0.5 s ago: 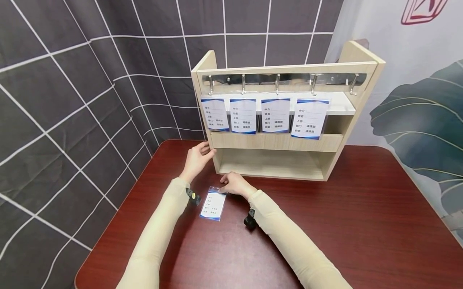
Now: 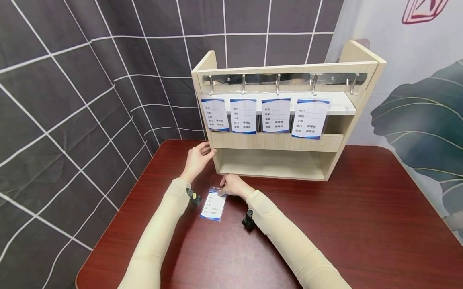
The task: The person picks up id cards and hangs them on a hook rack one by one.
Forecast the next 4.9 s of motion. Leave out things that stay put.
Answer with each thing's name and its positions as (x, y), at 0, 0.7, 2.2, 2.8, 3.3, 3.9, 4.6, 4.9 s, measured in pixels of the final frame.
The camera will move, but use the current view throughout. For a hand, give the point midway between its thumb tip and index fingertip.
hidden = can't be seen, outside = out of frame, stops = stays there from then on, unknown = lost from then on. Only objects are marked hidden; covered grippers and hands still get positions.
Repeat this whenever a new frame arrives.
white and blue ID card in clear holder: (213, 205) (216, 206) (234, 210) (253, 210) (276, 208) (297, 203) (316, 187) (326, 176)
right hand: (222, 192) (224, 195) (240, 197) (261, 197) (284, 195) (305, 188) (329, 172) (340, 160)

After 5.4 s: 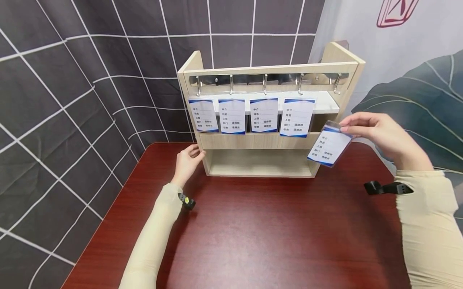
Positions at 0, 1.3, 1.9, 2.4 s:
white and blue ID card in clear holder: (329, 145) (332, 118) (334, 119) (336, 120)
right hand: (346, 128) (343, 92) stops

